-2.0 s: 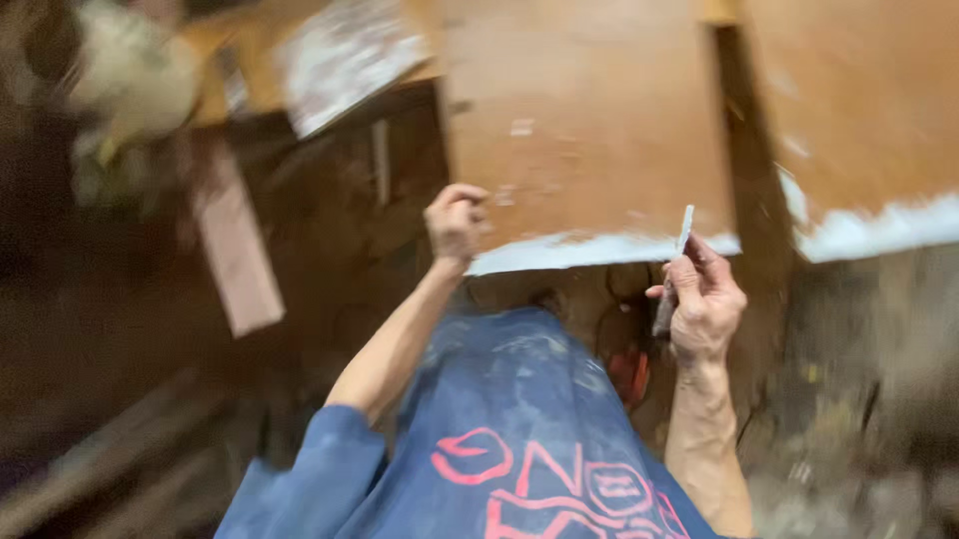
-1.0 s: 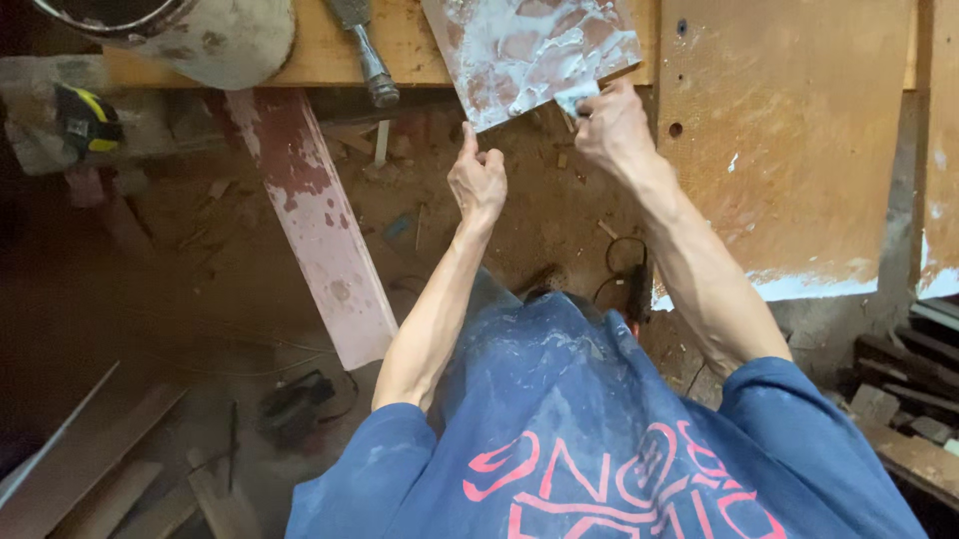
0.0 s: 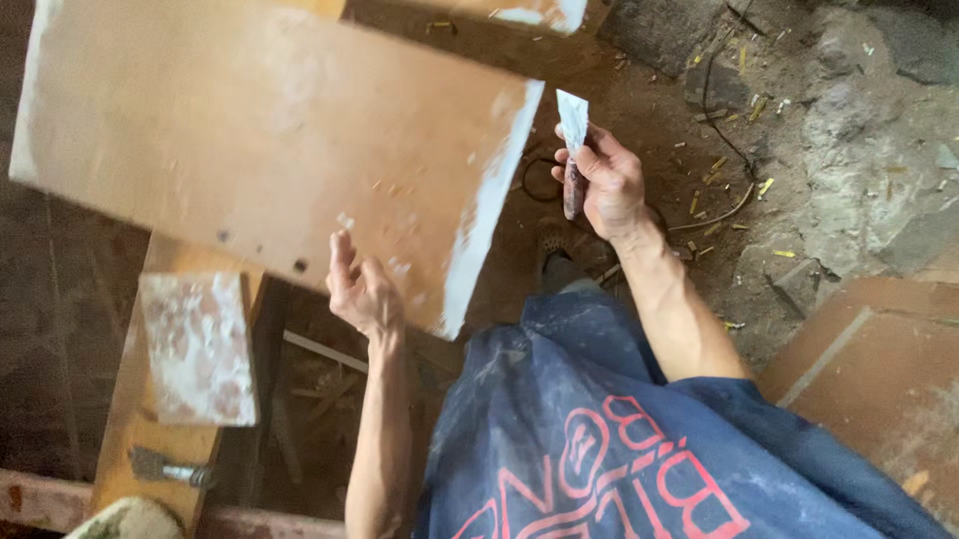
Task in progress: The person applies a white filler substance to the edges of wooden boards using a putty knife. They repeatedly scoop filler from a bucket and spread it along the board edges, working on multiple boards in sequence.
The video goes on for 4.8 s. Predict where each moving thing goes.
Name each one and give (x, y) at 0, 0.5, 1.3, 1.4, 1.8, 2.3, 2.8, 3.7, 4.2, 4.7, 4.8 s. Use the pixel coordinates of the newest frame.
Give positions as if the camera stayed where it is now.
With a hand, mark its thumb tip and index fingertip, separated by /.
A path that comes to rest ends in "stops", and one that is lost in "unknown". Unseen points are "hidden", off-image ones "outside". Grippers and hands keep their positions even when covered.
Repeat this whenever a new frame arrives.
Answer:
putty knife with dark handle and white-coated blade: (574, 153) (588, 60) (573, 63) (575, 56) (598, 65) outside outside outside (611, 4) (588, 47) (602, 16)
left hand: (366, 258)/(338, 233) (506, 96)/(493, 55) (509, 70)/(501, 27) (508, 71)/(500, 29) (492, 81)/(481, 45) (494, 86)/(478, 54) (476, 106)/(460, 80) (512, 82)/(502, 54) (526, 74)/(515, 54) (514, 89)/(508, 69) (516, 90)/(508, 71)
right hand: (577, 149)/(570, 121) (593, 61)/(589, 41) (571, 69)/(575, 50) (576, 62)/(580, 41) (600, 74)/(599, 47) outside outside outside (611, 11)/outside (591, 59)/(591, 39) (602, 29)/(605, 6)

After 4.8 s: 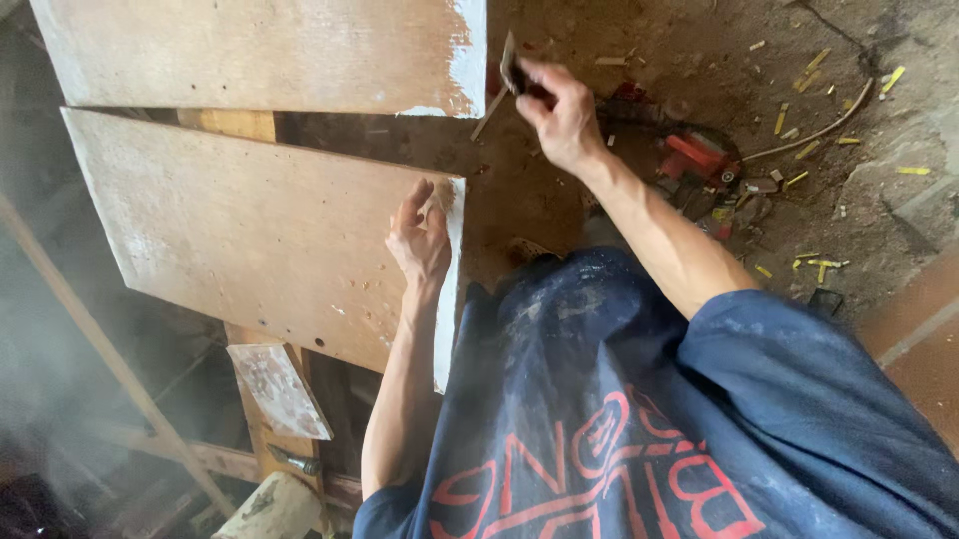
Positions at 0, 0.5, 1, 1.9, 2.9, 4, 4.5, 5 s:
putty knife with dark handle and white-coated blade: (517, 81) (500, 124) (500, 117) (507, 107) (510, 54) (506, 64) (507, 70) (509, 165)
left hand: (433, 204)/(424, 181) (436, 196)/(426, 176) (439, 187)/(430, 165) (442, 174)/(431, 147) (448, 200)/(439, 178) (461, 194)/(453, 169) (462, 194)/(454, 170) (454, 206)/(445, 183)
right hand: (520, 97)/(518, 67) (505, 138)/(499, 114) (503, 137)/(501, 110) (505, 103)/(500, 83) (517, 41)/(500, 25) (515, 39)/(501, 36) (508, 48)/(502, 48) (501, 137)/(503, 113)

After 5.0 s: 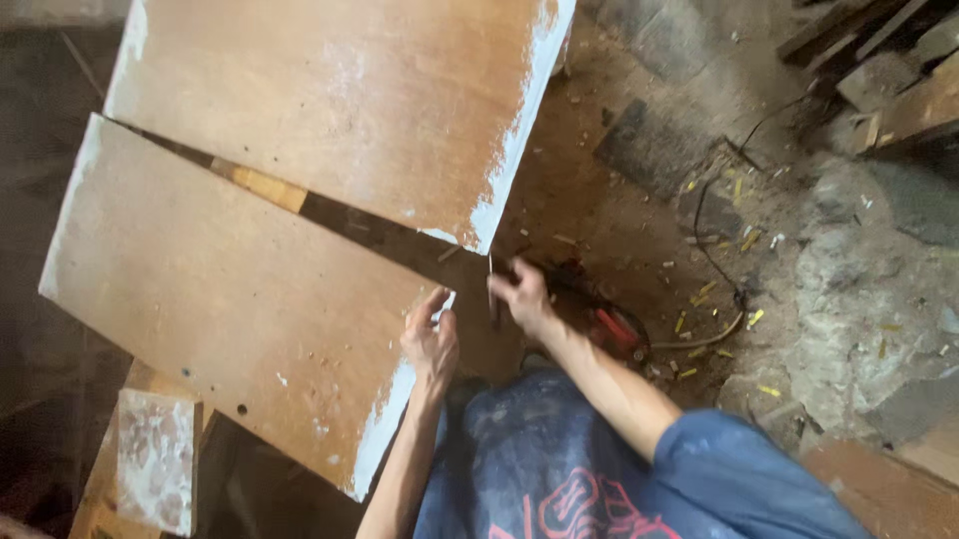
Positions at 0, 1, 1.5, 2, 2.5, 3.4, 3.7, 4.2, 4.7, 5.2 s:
putty knife with dark handle and white-coated blade: (493, 293) (416, 381) (164, 510) (182, 468) (169, 474) (449, 398) (596, 349) (691, 301) (676, 138) outside
left hand: (444, 312)/(442, 292) (301, 416)/(328, 417) outside (198, 535)/(188, 520) (197, 530)/(190, 515) (303, 413)/(334, 407) (444, 324)/(464, 328) (535, 241)/(537, 241) (563, 84)/(558, 81) outside
right hand: (494, 271)/(499, 254) (411, 374)/(410, 373) (172, 515)/(155, 508) (201, 476)/(185, 467) (191, 483)/(186, 475) (444, 392)/(441, 371) (600, 339)/(591, 318) (703, 285)/(689, 270) (687, 124)/(679, 107) outside

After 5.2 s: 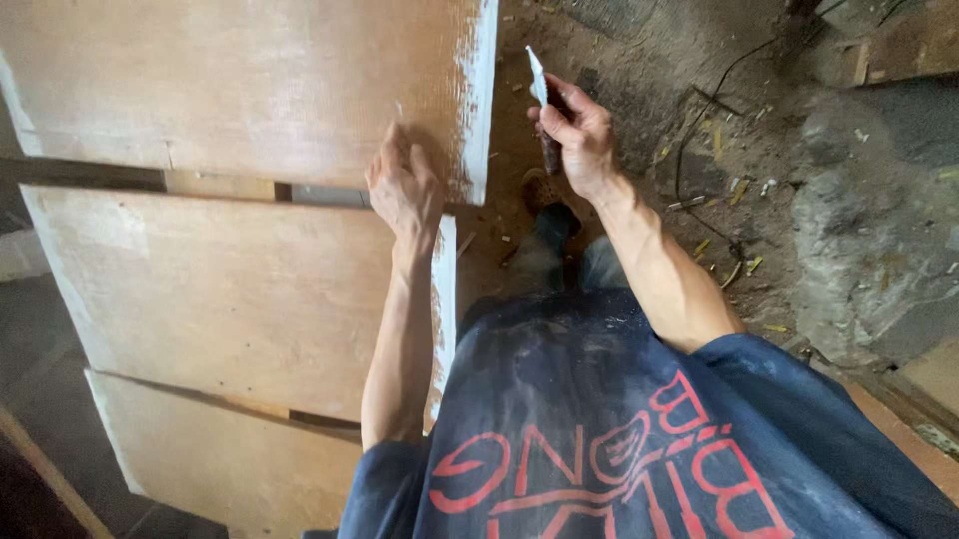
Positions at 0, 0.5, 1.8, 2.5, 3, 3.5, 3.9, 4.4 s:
putty knife with dark handle and white-coated blade: (544, 111) (509, 82) (523, 29) (513, 72) (515, 25) (517, 27) (518, 9) outside
left hand: (417, 151)/(398, 127) (406, 158)/(399, 133) (406, 164)/(397, 136) (407, 164)/(400, 137) (407, 165)/(400, 138) (409, 165)/(399, 138) (412, 167)/(401, 139) (402, 203)/(386, 189)
right hand: (544, 115)/(542, 86) (508, 86)/(507, 60) (529, 46)/(527, 15) (521, 63)/(513, 50) (521, 21)/(513, 5) (531, 12)/(519, 11) (526, 6)/outside outside

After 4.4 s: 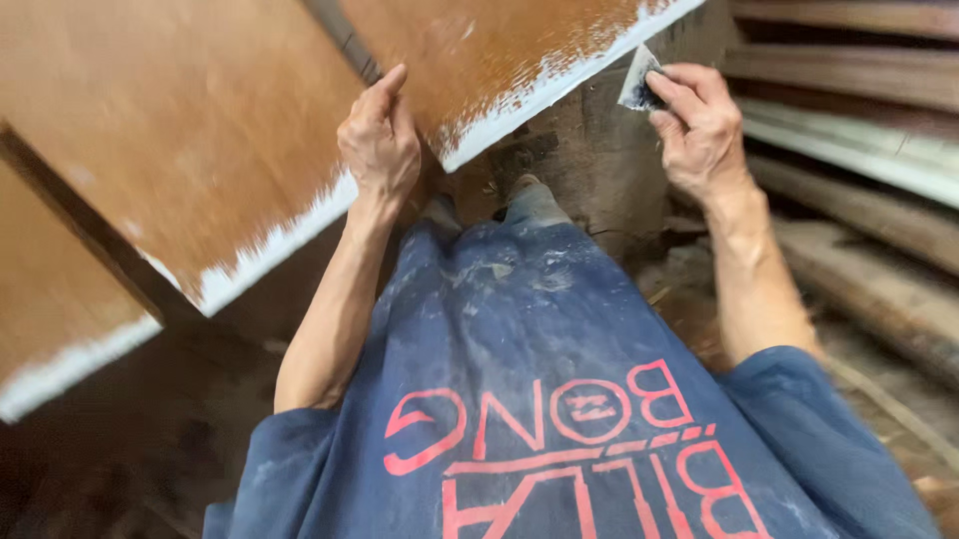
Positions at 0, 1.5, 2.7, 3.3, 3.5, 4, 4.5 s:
putty knife with dark handle and white-coated blade: (656, 93) outside (545, 143) (473, 188) (470, 173) (451, 181) (441, 196)
left hand: (399, 96)/(399, 68) (441, 212)/(433, 192) (386, 211)/(389, 193) (358, 239)/(361, 220) (355, 242)/(358, 224) (362, 240)/(367, 222) (366, 245)/(368, 228)
right hand: (650, 109)/(650, 80) (729, 5)/outside (541, 147)/(559, 118) (470, 188)/(485, 163) (465, 182)/(487, 158) (445, 185)/(474, 166) (437, 200)/(463, 177)

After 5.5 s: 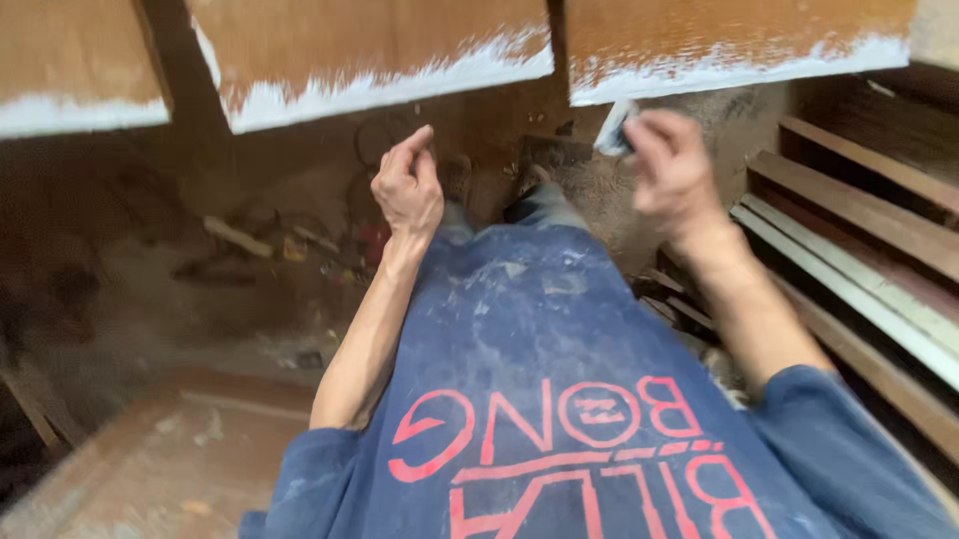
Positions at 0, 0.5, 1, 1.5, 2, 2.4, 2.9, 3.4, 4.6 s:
putty knife with dark handle and white-coated blade: (629, 135) (609, 76) (603, 76) (610, 69) (601, 47) (609, 73) (614, 90) (697, 133) (559, 141)
left hand: (422, 149)/(426, 129) (423, 221)/(419, 204) (435, 210)/(431, 193) (449, 197)/(445, 180) (453, 200)/(448, 183) (457, 205)/(453, 188) (478, 188)/(475, 170) (474, 177)/(474, 161) (404, 169)/(411, 153)
right hand: (645, 159)/(628, 125) (631, 78)/(586, 88) (628, 81)/(584, 92) (631, 77)/(584, 87) (622, 37)/(576, 61) (630, 80)/(583, 92) (624, 106)/(596, 99) (686, 155)/(700, 114) (559, 140)/(584, 127)

